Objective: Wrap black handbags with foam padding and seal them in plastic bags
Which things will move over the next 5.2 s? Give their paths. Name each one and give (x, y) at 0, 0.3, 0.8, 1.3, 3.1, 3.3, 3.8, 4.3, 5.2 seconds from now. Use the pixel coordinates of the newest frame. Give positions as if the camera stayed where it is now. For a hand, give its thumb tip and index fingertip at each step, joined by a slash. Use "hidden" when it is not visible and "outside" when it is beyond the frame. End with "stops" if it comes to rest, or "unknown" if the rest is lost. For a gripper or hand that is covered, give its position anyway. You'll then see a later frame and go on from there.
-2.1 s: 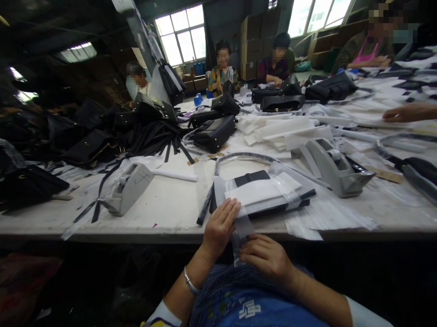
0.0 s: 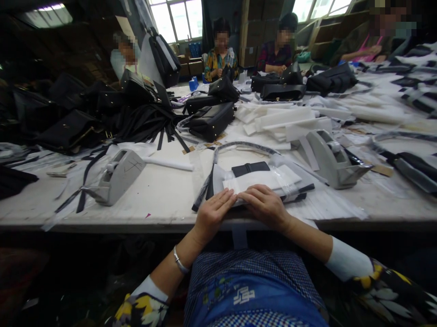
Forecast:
translucent white wrapping strip: (239, 233) (239, 238) (239, 246) (235, 197) stops
right hand: (247, 202)/(237, 197) (255, 233)/(240, 231) (249, 242)/(234, 242) (237, 188)/(232, 190) (382, 134)/(379, 146) (407, 161)/(384, 170) (380, 189)/(376, 187) (314, 201)/(303, 202) (230, 185)/(230, 182)

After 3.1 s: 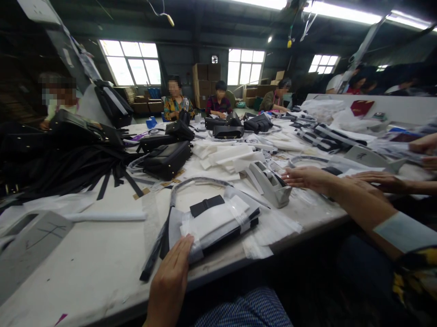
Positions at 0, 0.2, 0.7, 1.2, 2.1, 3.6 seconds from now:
right hand: (286, 166)/(288, 173) (303, 183)/(296, 190) (299, 204)/(298, 202) (256, 232)/(250, 235) (189, 229)/(189, 225) (179, 220)/(192, 219)

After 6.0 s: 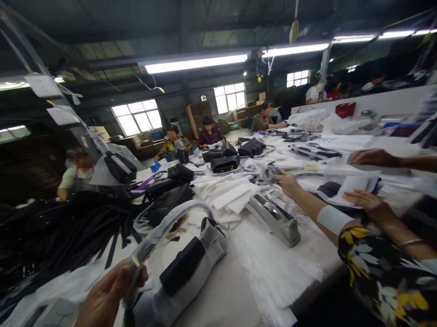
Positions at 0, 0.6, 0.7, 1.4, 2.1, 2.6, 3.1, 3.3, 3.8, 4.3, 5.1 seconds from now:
black handbag wrapped in white foam: hidden outside outside outside outside (196, 300) (191, 304) (192, 305) (188, 312) (189, 324) outside
brown and white cardboard strip: hidden hidden hidden hidden hidden hidden (243, 250) (245, 249) (220, 241) (196, 237) (169, 234)
right hand: (270, 170)/(269, 171) (200, 275)/(198, 248) (188, 280)/(190, 251) (189, 272)/(200, 245) (193, 275)/(197, 250) (255, 211)/(252, 211) (250, 243)/(248, 247) (252, 244)/(247, 242) (232, 244)/(231, 245) (186, 250)/(188, 243) (182, 238)/(181, 242)

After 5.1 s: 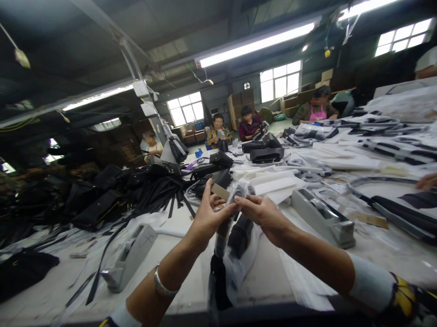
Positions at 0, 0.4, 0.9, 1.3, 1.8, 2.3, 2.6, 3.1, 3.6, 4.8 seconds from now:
black handbag wrapped in white foam: (234, 254) (233, 251) (234, 254) (236, 256) (239, 258) (241, 265) (239, 256) (250, 238) (248, 237) (238, 246)
brown and white cardboard strip: (225, 195) (231, 203) (229, 199) (235, 201) (235, 202) (238, 205) (237, 205) (232, 207) (232, 206) (241, 208)
left hand: (237, 202)/(211, 180) (233, 202)/(207, 180) (239, 204)/(232, 194) (239, 208)/(235, 196) (230, 208)/(231, 198) (237, 217)/(235, 197) (240, 215)/(236, 199) (236, 208)/(229, 203) (237, 208)/(230, 203) (244, 212)/(241, 206)
right hand: (237, 197)/(233, 203) (249, 204)/(240, 198) (242, 205)/(238, 199) (242, 200)/(237, 195) (236, 203)/(236, 200) (248, 203)/(240, 202) (244, 207)/(242, 204) (299, 203)/(297, 201) (334, 205)/(335, 215) (280, 227)/(275, 234)

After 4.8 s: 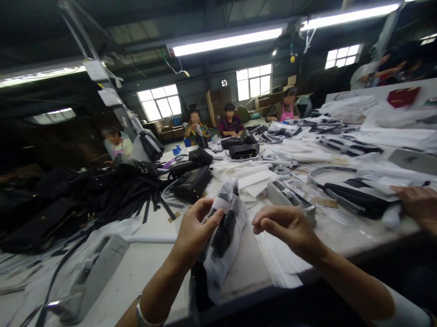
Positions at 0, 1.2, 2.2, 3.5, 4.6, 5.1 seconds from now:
black handbag wrapped in white foam: (218, 247) (223, 247) (229, 234) (228, 248) stops
hang tag with string: hidden hidden hidden (282, 189) (271, 193) (265, 186)
long brown cardboard strip: hidden hidden hidden (301, 236) (305, 252) (305, 252)
left hand: (224, 209)/(220, 204) (225, 211)/(220, 208) (202, 212)/(207, 209) (288, 177)/(282, 176) (267, 178)/(263, 174) (264, 175)/(257, 179)
right hand: (259, 222)/(255, 229) (227, 213)/(223, 219) (268, 187)/(265, 195) (281, 165)/(276, 172) (275, 175)/(270, 168) (286, 183)/(281, 177)

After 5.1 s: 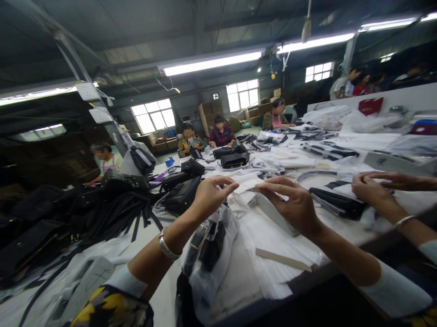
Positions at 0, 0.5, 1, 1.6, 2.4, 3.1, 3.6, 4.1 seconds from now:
hang tag with string: (244, 195) (243, 214) (238, 204) (232, 214) (236, 211) (234, 211) (217, 228) (201, 248)
left hand: (242, 185)/(238, 188) (233, 177)/(233, 183) (246, 187)/(247, 190) (235, 186)/(236, 192) (236, 183)/(235, 187) (231, 182)/(233, 187) (228, 186)/(236, 198) (201, 211)/(211, 226)
right hand: (262, 192)/(257, 186) (256, 230)/(246, 222) (237, 203)/(236, 190) (239, 219)/(232, 204) (230, 222)/(238, 186) (235, 214)/(234, 215) (223, 228)/(222, 209) (203, 250)/(204, 218)

